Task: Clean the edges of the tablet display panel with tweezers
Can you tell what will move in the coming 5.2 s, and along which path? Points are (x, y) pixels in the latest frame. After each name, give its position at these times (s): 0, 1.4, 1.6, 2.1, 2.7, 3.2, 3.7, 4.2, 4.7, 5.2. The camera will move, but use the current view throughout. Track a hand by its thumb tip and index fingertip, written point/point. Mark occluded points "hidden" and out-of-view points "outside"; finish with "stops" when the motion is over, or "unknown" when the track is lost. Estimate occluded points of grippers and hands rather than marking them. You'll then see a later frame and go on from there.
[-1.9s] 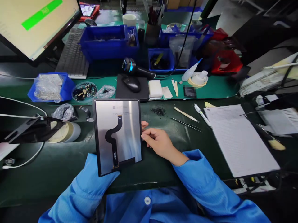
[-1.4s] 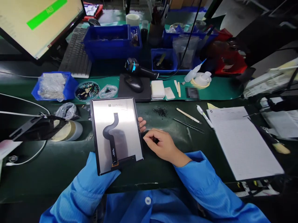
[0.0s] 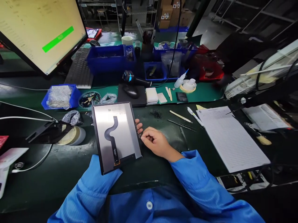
silver tablet display panel with flex cable: (117, 137) (117, 136) (115, 136) (111, 132) (116, 135) (117, 135) (113, 134) (114, 134) (115, 135) (117, 135)
left hand: (127, 124)/(134, 119) (129, 124)/(135, 118) (124, 120)/(131, 115) (114, 116)/(125, 111) (124, 121)/(131, 116) (128, 123)/(136, 118) (120, 116)/(134, 116) (120, 118)/(133, 117) (127, 122)/(136, 120) (129, 121)/(139, 121)
right hand: (143, 137)/(143, 141) (140, 137)/(142, 141) (141, 140)/(142, 143) (147, 130)/(146, 132) (148, 127)/(147, 126) (140, 138)/(141, 140) (143, 142)/(143, 144) (147, 128)/(147, 129) (140, 137)/(139, 139) (143, 139)/(143, 142)

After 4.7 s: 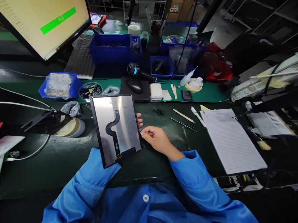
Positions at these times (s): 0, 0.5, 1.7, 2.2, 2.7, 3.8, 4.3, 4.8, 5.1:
silver tablet display panel with flex cable: (116, 130) (118, 130) (114, 130) (109, 128) (105, 126) hidden hidden (106, 129) (107, 128)
metal tweezers: (184, 125) (184, 125) (180, 124) (172, 121) (153, 130) (141, 132) (141, 134) (141, 135) (142, 132)
left hand: (129, 118)/(138, 116) (132, 116)/(142, 117) (121, 113)/(134, 112) unknown
right hand: (141, 134)/(140, 136) (144, 137)/(144, 139) (176, 124)/(174, 121) (173, 124)/(174, 118) (146, 128)/(144, 128) (138, 133)/(134, 130) (138, 135)/(133, 132) (137, 137)/(133, 134) (139, 134)/(134, 130)

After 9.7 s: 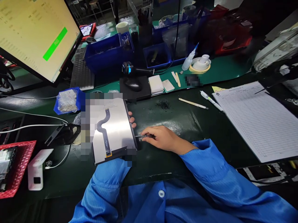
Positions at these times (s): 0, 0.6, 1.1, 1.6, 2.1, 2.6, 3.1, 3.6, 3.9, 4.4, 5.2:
metal tweezers: (146, 136) (146, 136) (146, 136) (146, 136) (146, 137) (146, 140) (146, 142) (146, 136) stops
left hand: (118, 111)/(129, 114) (115, 110)/(128, 113) (114, 109)/(129, 113) (115, 110)/(128, 113) (116, 110)/(128, 113) (116, 111)/(127, 114) (112, 110)/(126, 112) stops
right hand: (143, 138)/(140, 136) (143, 137)/(140, 136) (143, 138)/(140, 136) (143, 137)/(140, 137) (143, 138)/(140, 137) (144, 141)/(141, 142) (144, 145)/(140, 142) (143, 139)/(139, 136) stops

